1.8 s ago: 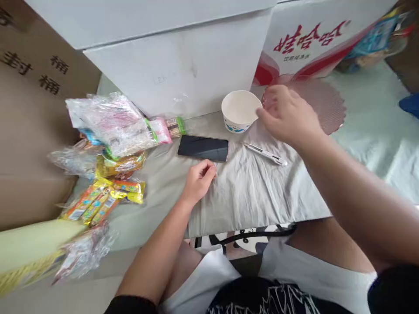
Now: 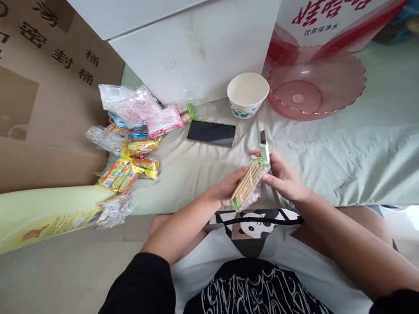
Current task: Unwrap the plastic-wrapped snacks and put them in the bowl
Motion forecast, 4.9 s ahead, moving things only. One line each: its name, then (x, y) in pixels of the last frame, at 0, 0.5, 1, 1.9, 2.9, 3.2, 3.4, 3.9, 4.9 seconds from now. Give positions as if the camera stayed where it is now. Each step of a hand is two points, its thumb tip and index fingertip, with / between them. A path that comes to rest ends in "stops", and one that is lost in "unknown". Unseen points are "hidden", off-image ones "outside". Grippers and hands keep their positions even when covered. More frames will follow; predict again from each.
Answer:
white utility knife: (265, 154) (275, 140) (259, 149) (262, 155) (283, 139) stops
green-edged cracker packs: (249, 184) (248, 156) (224, 136) (200, 128) (246, 159) (248, 159) (247, 159) (251, 158) (252, 156)
clear plastic wrap: (251, 185) (249, 156) (225, 137) (199, 128) (228, 153) (232, 158) (233, 158) (259, 174) (235, 162)
left hand: (245, 163)/(260, 179) (250, 164)/(250, 149) (233, 158)/(222, 135) (207, 136)/(209, 127) (210, 144)/(202, 136) (215, 153)/(214, 155) (204, 148)/(201, 161) (254, 170)/(257, 157) (222, 144)/(219, 148)
right hand: (259, 174)/(257, 159) (268, 146)/(264, 142) (258, 151)/(251, 158) (262, 155)/(262, 166) (276, 156)/(272, 154) (281, 152)/(275, 142) (267, 167)/(267, 171) (271, 175)/(270, 175) (282, 162)/(276, 153)

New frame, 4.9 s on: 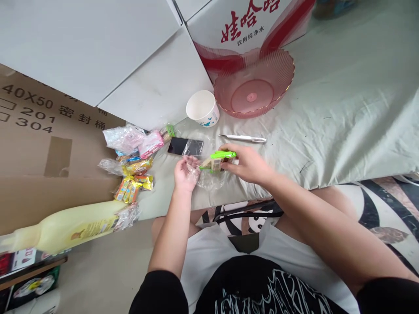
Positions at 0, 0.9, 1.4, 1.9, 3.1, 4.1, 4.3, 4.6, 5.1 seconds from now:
green-edged cracker packs: (218, 160) (258, 89) stops
clear plastic wrap: (206, 167) (213, 165) (201, 175) (207, 159) (218, 174) (208, 173) (206, 168) stops
left hand: (186, 156)/(184, 160) (196, 164)/(191, 160) (170, 173)/(170, 172) (180, 164)/(175, 155) (161, 160)/(193, 166) (186, 164)/(192, 173) (189, 165)/(189, 157) (195, 165)/(196, 159) (184, 163)/(186, 163)
right hand: (222, 164)/(218, 157) (228, 158)/(224, 152) (229, 159)/(220, 151) (233, 146)/(230, 138) (201, 178)/(209, 180) (209, 163)/(214, 157) (209, 167)/(214, 145) (206, 167)/(212, 159) (212, 157)/(214, 159)

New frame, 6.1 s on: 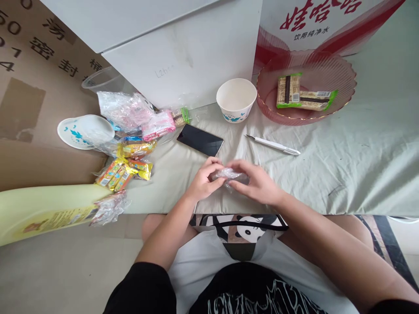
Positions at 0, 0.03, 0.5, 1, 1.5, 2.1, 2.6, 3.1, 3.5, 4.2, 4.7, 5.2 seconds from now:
white utility knife: (274, 145) (274, 145) (274, 145) (274, 145) (274, 145) (268, 143) (263, 143) (250, 148) (236, 167) (246, 154) (241, 154) (258, 149)
clear plastic wrap: (228, 175) (229, 176) (217, 150) (238, 105) (237, 101) stops
pink wafer packs: (158, 126) (158, 126) (158, 126) (160, 124) (163, 123) (169, 126) (203, 161) (207, 154) (212, 152) (225, 154) (220, 152) (204, 146)
clear plastic wrap: (158, 126) (158, 126) (158, 126) (160, 124) (163, 123) (169, 126) (203, 161) (207, 154) (211, 150) (224, 150) (217, 141) (197, 132)
left hand: (228, 178)/(225, 175) (228, 180)/(225, 176) (215, 149)/(205, 150) (255, 97)/(256, 95) (176, 139)/(174, 121) (160, 117)/(170, 116) (187, 149)/(216, 148) (192, 147)/(208, 143) (212, 155)/(209, 142) (229, 173)/(218, 144) (224, 165)/(209, 142) (210, 161)/(192, 140)
right hand: (232, 179)/(229, 169) (231, 181)/(228, 173) (256, 160)/(253, 161) (265, 152)/(261, 156) (258, 162)/(255, 163) (267, 151)/(263, 145) (264, 149)/(263, 149) (248, 154)/(251, 163) (242, 170)/(236, 184) (249, 157)/(242, 172) (242, 160)/(244, 177) (254, 156)/(261, 162)

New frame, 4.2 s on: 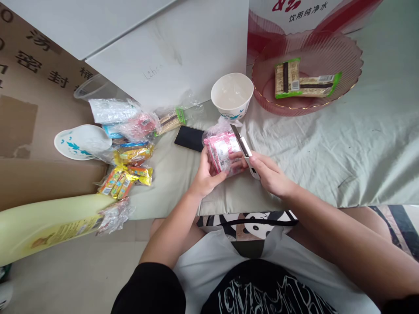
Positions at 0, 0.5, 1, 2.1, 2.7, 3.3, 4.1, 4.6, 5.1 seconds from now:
white utility knife: (245, 152) (241, 152) (259, 144) (268, 138) stops
pink wafer packs: (224, 153) (218, 151) (201, 147) (226, 175) (229, 172) (223, 173) (226, 178) stops
clear plastic wrap: (223, 148) (215, 140) (193, 133) (220, 170) (216, 165) (218, 173) (229, 190) (231, 193) (231, 194)
left hand: (230, 173)/(216, 142) (224, 165)/(206, 142) (208, 161)/(189, 141) (208, 158)/(207, 161) (181, 157)/(183, 162) (189, 155)/(188, 158) (206, 157)/(208, 161) (214, 164)/(215, 164) (212, 161)/(213, 166)
right hand: (248, 155)/(243, 170) (242, 159)/(246, 175) (255, 152)/(262, 158) (238, 178)/(236, 175) (250, 161)/(252, 164) (244, 174)/(245, 176) (244, 176)/(245, 174) stops

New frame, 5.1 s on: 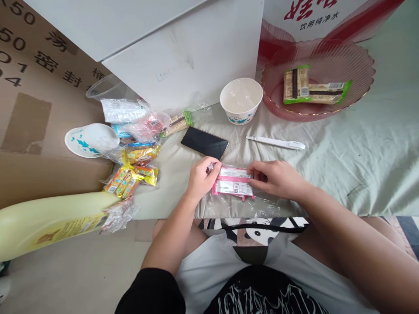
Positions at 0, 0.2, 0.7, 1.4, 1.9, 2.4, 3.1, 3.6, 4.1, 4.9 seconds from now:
pink wafer packs: (233, 181) (233, 182) (233, 184) (234, 184) (235, 186) (235, 187) (231, 179) (242, 181) (330, 95) (303, 87)
clear plastic wrap: (238, 197) (237, 199) (238, 202) (238, 203) (239, 205) (240, 207) (233, 203) (225, 203) (242, 188) (245, 196)
left hand: (220, 163)/(220, 168) (220, 163)/(219, 169) (220, 163)/(219, 169) (220, 163)/(220, 170) (221, 163)/(220, 170) (222, 162)/(217, 165) (218, 164)/(213, 171) (201, 153)/(199, 166) (210, 158)/(202, 165) (208, 159)/(201, 169)
right hand: (250, 180)/(250, 176) (250, 180)/(249, 177) (249, 180)/(249, 176) (249, 180)/(249, 176) (248, 189)/(244, 174) (244, 182)/(238, 172) (241, 187)/(237, 178) (241, 192)/(231, 170) (346, 100)/(313, 103) (292, 144)/(291, 132)

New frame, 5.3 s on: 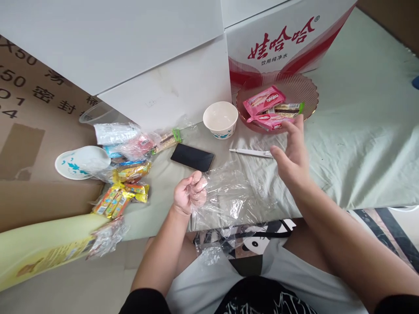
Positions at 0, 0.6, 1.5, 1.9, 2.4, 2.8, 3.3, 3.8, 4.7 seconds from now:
clear plastic wrap: (230, 201) (217, 187) (222, 174) (216, 183) (219, 180) (219, 182) (234, 193) (217, 213) (222, 180)
left hand: (195, 175)/(190, 184) (175, 171)/(175, 185) (176, 169)/(185, 180) (163, 171)/(180, 171) (174, 169)/(181, 169) (185, 174)/(187, 173) (192, 181)/(196, 170) (200, 188)/(207, 175) (216, 179)/(214, 173)
right hand: (269, 151)/(272, 125) (247, 165)/(246, 157) (261, 150)/(268, 153) (245, 177)/(247, 147) (255, 161)/(255, 152) (248, 171)/(248, 170) (270, 148)/(257, 154) (231, 186)/(229, 183) (229, 178)/(230, 158)

